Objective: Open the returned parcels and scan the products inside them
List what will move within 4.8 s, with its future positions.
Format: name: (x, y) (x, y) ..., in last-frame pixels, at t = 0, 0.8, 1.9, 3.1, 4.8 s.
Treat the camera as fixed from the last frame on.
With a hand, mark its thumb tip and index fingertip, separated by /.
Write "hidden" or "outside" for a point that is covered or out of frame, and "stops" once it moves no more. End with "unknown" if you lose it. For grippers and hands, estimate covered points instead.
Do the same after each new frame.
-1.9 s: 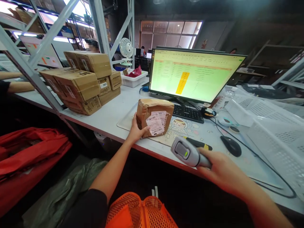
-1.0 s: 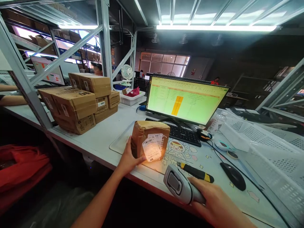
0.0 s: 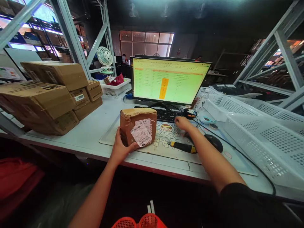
brown cardboard parcel with label: (138, 127) (130, 126) (141, 126) (133, 127) hidden
black and yellow utility knife: (183, 147) (179, 143) (161, 116) hidden (188, 145)
left hand: (136, 143)/(119, 126) (125, 134)/(119, 112) (132, 143)/(122, 119) (128, 139)/(123, 119) unknown
right hand: (178, 122)/(176, 123) (174, 145)/(173, 140) (162, 115)/(157, 110) unknown

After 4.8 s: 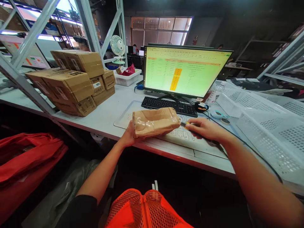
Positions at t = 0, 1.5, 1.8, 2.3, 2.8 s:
black and yellow utility knife: (197, 130) (179, 128) (180, 129) (182, 133) (182, 133)
white product box: hidden hidden hidden (147, 114) (150, 107)
right hand: (185, 124)/(188, 128) (177, 123)/(176, 120) (151, 113)/(146, 106) (154, 101)/(153, 102) (153, 93)/(159, 98)

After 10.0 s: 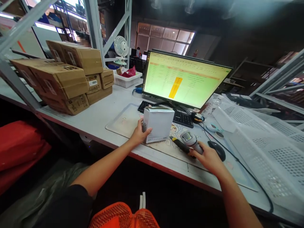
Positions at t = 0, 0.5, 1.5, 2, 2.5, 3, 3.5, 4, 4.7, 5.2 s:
grey barcode scanner: (191, 141) (204, 146) stops
white product box: (159, 124) (159, 126) (160, 128) (157, 128) (157, 128) (156, 128) (156, 128) (160, 128) (164, 141) (168, 153)
black computer mouse: (217, 150) (217, 147) (218, 147) (217, 149) (218, 149) (218, 150) (218, 150) (217, 151) (223, 155) (223, 155)
right hand: (191, 148)/(192, 146) (214, 147)/(217, 142) (215, 147)/(216, 142) (215, 148)/(214, 143) (215, 149)/(215, 143) (216, 149)/(214, 143) (216, 149)/(215, 143) (213, 149)/(211, 143) (198, 153)/(208, 134) (187, 173)/(186, 156)

